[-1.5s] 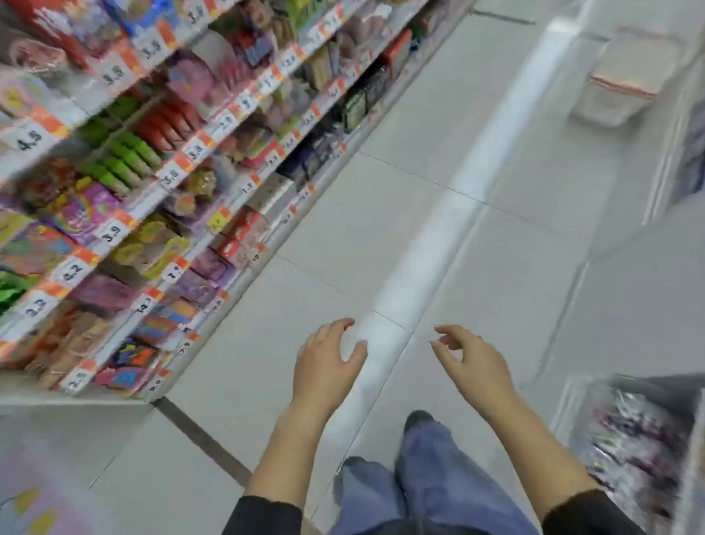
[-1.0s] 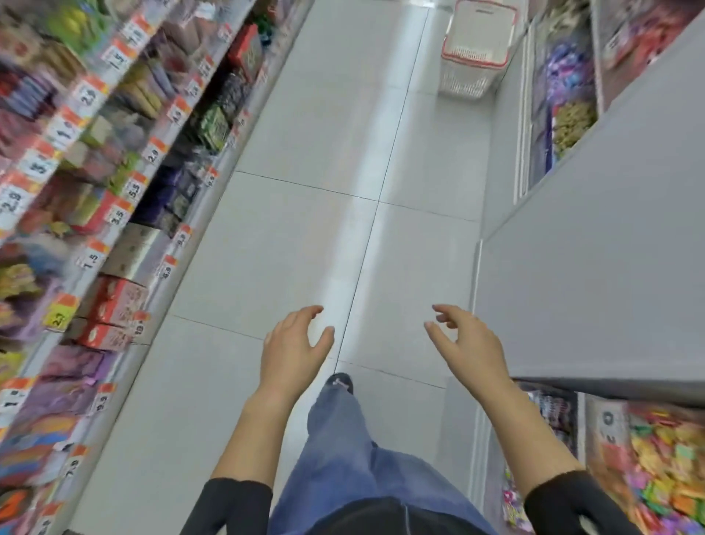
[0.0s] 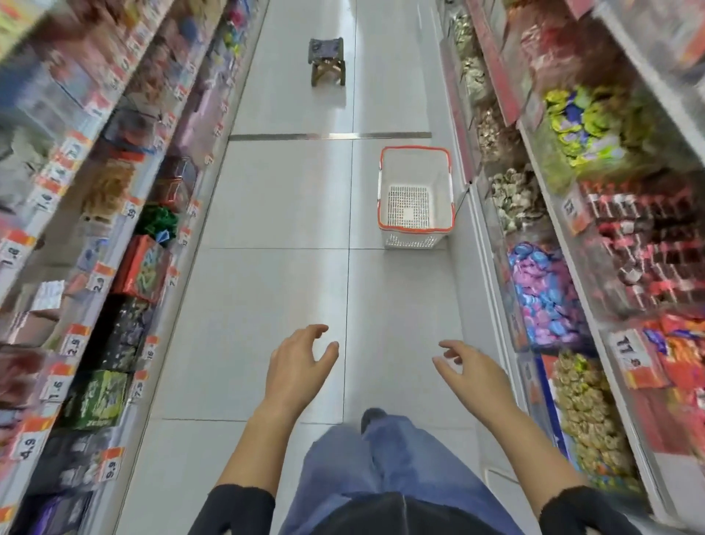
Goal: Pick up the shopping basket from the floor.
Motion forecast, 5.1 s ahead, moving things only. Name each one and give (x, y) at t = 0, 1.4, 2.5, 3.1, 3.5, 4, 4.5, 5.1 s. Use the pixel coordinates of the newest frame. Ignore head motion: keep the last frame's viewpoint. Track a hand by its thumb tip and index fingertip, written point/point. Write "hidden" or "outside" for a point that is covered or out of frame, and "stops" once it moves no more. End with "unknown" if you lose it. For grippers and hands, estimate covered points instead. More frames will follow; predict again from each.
white shopping basket with orange handles: (415, 196) (415, 196) (402, 162) (406, 28) outside outside outside (395, 13)
left hand: (333, 341)/(326, 326) (388, 173)/(378, 173) (369, 153)/(369, 150) (365, 14)/(364, 15) outside outside outside (373, 8)/(370, 8)
right hand: (436, 358)/(438, 344) (442, 181)/(448, 177) (436, 156)/(442, 155) (445, 8)/(450, 10) outside outside outside (419, 9)/(420, 8)

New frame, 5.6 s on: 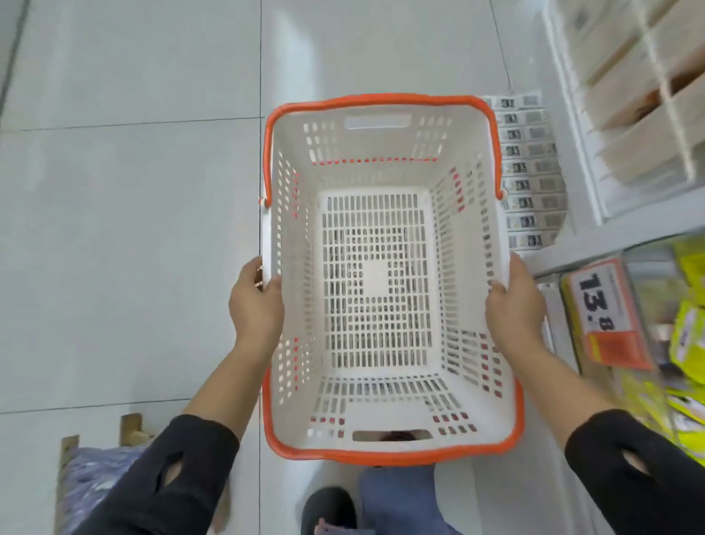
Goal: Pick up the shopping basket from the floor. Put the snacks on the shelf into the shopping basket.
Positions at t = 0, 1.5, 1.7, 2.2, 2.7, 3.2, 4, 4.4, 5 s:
white shopping basket with orange handles: (386, 278) outside outside stops
left hand: (273, 277)/(266, 257) outside outside outside unknown
right hand: (502, 286)/(506, 259) outside outside outside unknown

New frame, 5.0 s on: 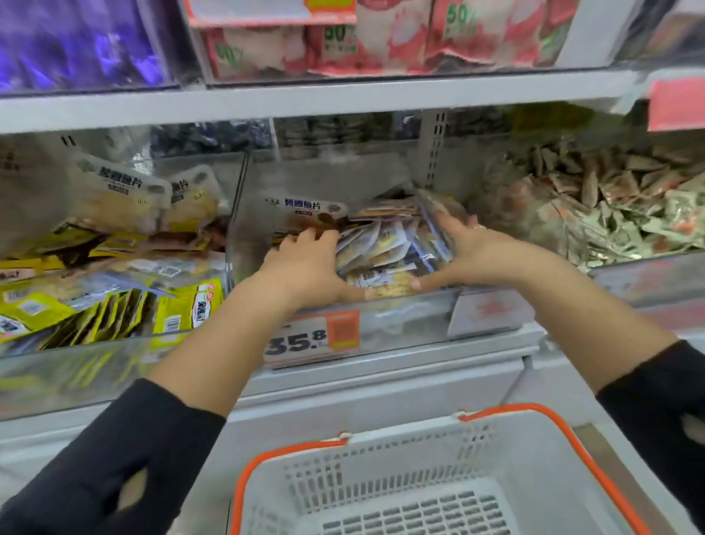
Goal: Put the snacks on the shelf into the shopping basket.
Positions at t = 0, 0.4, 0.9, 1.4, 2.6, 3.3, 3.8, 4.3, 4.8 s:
white shopping basket with orange handles: (424, 485) (424, 485) (424, 485) (424, 485) (424, 485) outside outside (564, 496) (537, 469)
white shopping basket with orange handles: outside outside outside outside outside outside outside outside (231, 520)
bunch of clear and blue snack packets: (388, 252) (389, 248) (392, 237) (456, 207) outside stops
left hand: (374, 295)/(336, 231) (366, 261)/(341, 231) (339, 253)/(353, 225) (331, 259)/(393, 204) outside outside outside outside (128, 382)/(168, 373)
right hand: (410, 284)/(432, 204) (412, 277)/(433, 205) (458, 246)/(444, 195) (539, 190)/(519, 149) outside outside outside/(370, 526) outside/(390, 530) (241, 364)/(251, 357)

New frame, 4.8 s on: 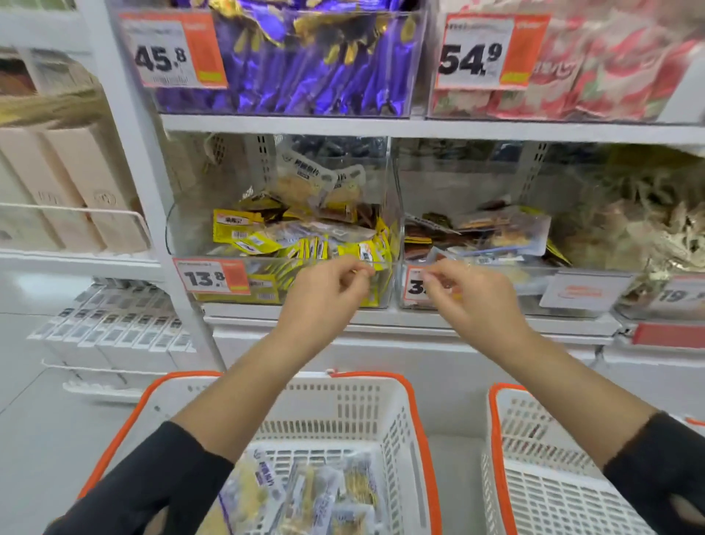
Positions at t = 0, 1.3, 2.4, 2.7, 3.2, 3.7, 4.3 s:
bunch of clear and yellow snack packets: (496, 245) (497, 250) (529, 196) (543, 186) (335, 421) (305, 503) hidden
left hand: (367, 273)/(376, 278) (478, 269)/(441, 259) (470, 199)/(461, 184) (477, 201)/(463, 184) (296, 428)/(276, 421) (326, 330)/(327, 334) (463, 267)/(454, 215)
right hand: (426, 275)/(420, 279) (505, 279)/(515, 275) (548, 206)/(542, 195) (552, 212)/(561, 209) (372, 431)/(362, 415) (418, 332)/(409, 328) (500, 271)/(512, 222)

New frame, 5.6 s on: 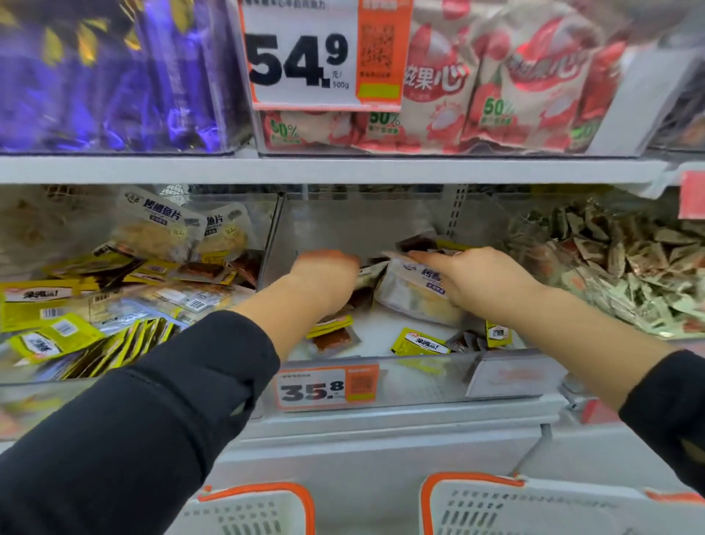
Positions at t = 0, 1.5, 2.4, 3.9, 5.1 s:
bunch of white and yellow snack packets: (402, 287) outside outside stops
bunch of yellow, brown and clear snack packets: hidden hidden (381, 351) (413, 319) (411, 322)
left hand: (343, 271)/(346, 262) outside (312, 351)/(315, 358) (379, 359)/(392, 300) (366, 356)/(377, 315)
right hand: (443, 265)/(402, 237) outside (409, 341)/(399, 322) (437, 336)/(417, 300) (437, 330)/(424, 293)

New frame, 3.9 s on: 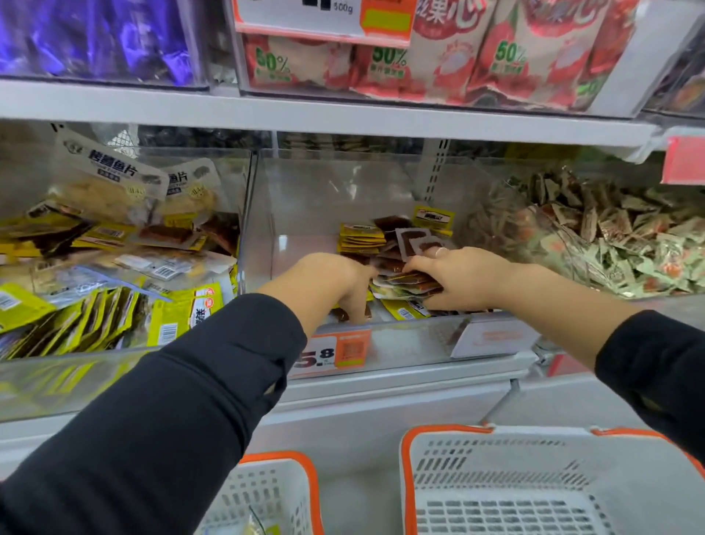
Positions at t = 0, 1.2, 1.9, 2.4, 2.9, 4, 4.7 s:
bunch of yellow, brown and clear snack packets: (397, 285) (396, 287) (402, 263) (212, 378) outside hidden hidden
bunch of small brown and yellow snack packets: (391, 232) (391, 232) (391, 232) (391, 232) (391, 232) (396, 249) (374, 291)
left hand: (364, 325)/(374, 266) (351, 322)/(360, 282) (367, 269)/(371, 246) (161, 420)/(180, 320) outside (396, 258)/(367, 215) (362, 335)/(367, 260)
right hand: (420, 301)/(400, 265) (422, 295)/(409, 258) (422, 267)/(406, 242) (284, 374)/(251, 334) outside/(199, 524) (409, 229)/(419, 200) (385, 309)/(375, 254)

